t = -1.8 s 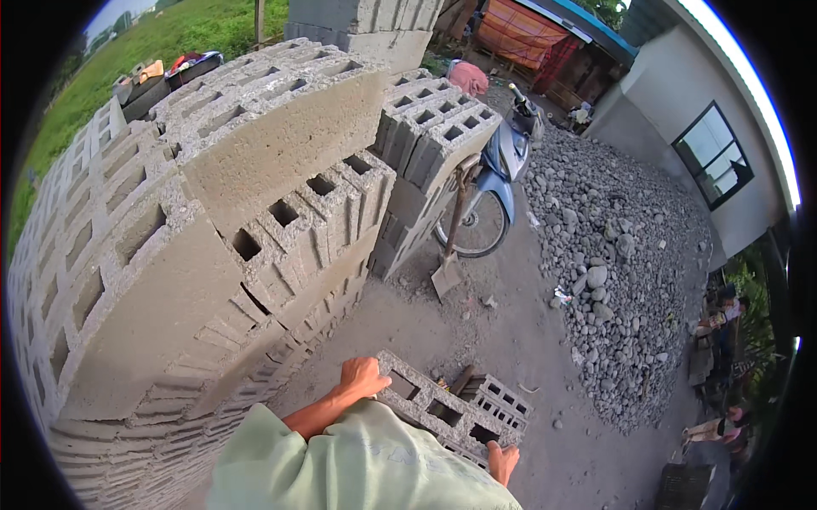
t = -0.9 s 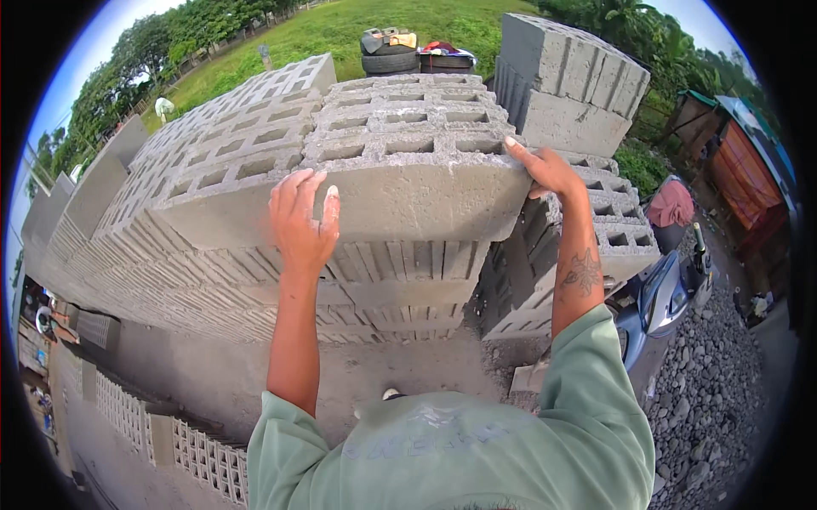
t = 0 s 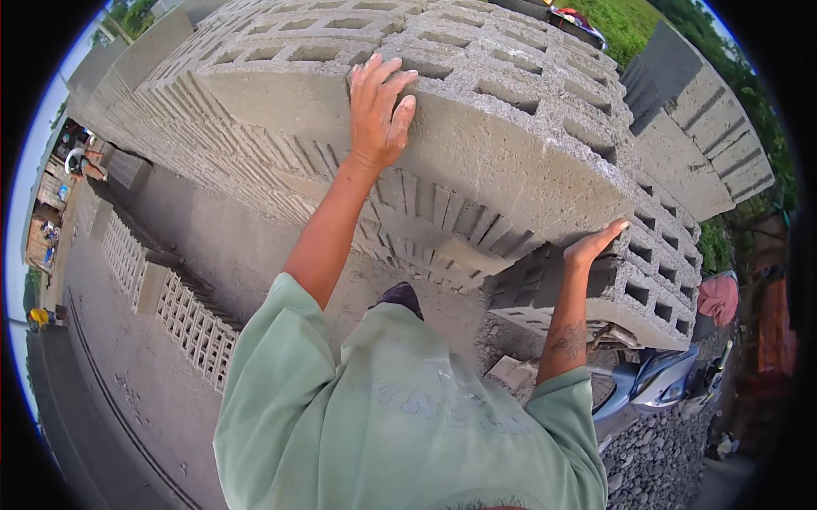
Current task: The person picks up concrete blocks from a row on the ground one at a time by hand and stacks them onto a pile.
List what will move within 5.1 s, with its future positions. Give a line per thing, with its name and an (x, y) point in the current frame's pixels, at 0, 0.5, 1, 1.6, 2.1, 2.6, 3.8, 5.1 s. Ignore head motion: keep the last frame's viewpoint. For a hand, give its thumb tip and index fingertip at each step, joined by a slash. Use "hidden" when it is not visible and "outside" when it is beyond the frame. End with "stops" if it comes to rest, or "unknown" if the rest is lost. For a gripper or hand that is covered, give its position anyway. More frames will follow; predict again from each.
gray hollow concrete block: (498, 159) (467, 152) (467, 152) hidden hidden hidden hidden hidden
gray hollow concrete block: (152, 287) (152, 287) (152, 287) (152, 287) (152, 287) (152, 287) (152, 287) (148, 221)
left hand: (406, 99)/(410, 80) (299, 369)/(299, 378) (241, 265)/(254, 273) (153, 232)/(165, 223) (160, 244)/(163, 245) (142, 233)/(145, 233) (153, 283)/(156, 285) (155, 252)/(157, 258)
right hand: (618, 226)/(617, 211) (468, 397)/(470, 397) (265, 242)/(271, 233) (233, 219)/(239, 220) (224, 195)/(233, 198) (172, 192)/(179, 192) (154, 211)/(161, 205) (138, 195)/(141, 189)

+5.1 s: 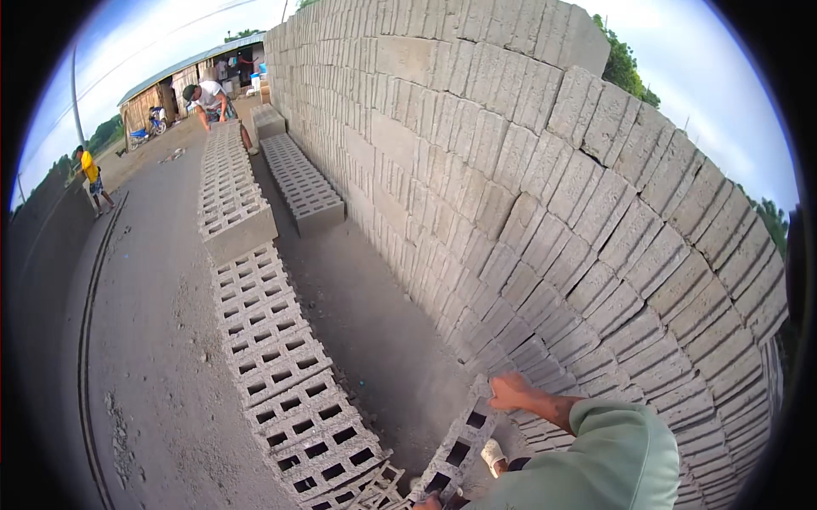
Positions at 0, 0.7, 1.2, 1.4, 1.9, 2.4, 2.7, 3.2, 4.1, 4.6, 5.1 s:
gray hollow concrete block: (461, 446) (612, 46) (632, 70) (620, 68) (593, 76) (586, 50) hidden hidden hidden hidden hidden
left hand: (431, 492)/(427, 500) (618, 37)/(580, 1) (620, 37)/(607, 8) (616, 42)/(613, 16) (569, 44)/(556, 20) (493, 264)/(490, 268) (442, 270)/(435, 278) (447, 438)/(427, 442) outside outside outside
right hand: (493, 401)/(502, 391) (626, 6)/(616, 30) unknown

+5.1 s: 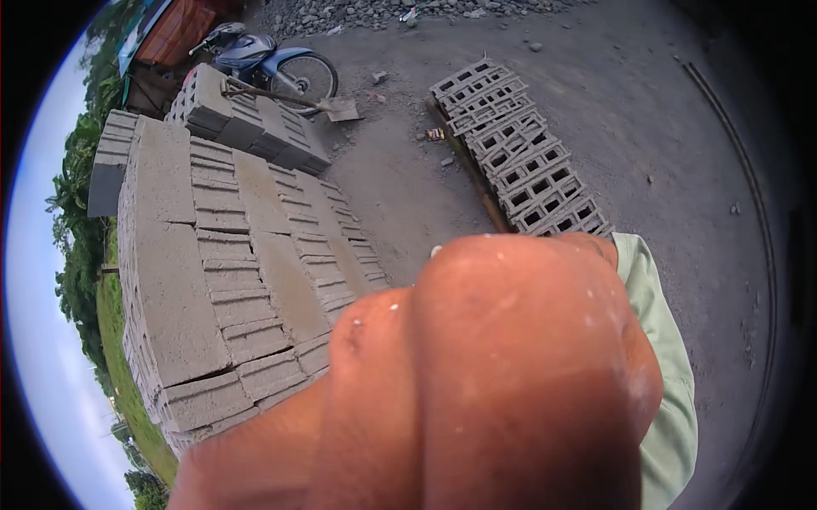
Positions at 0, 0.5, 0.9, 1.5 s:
left hand: (394, 332)/(391, 327) (325, 223)/(326, 217) (308, 210)/(308, 221) (353, 87)/(358, 87)

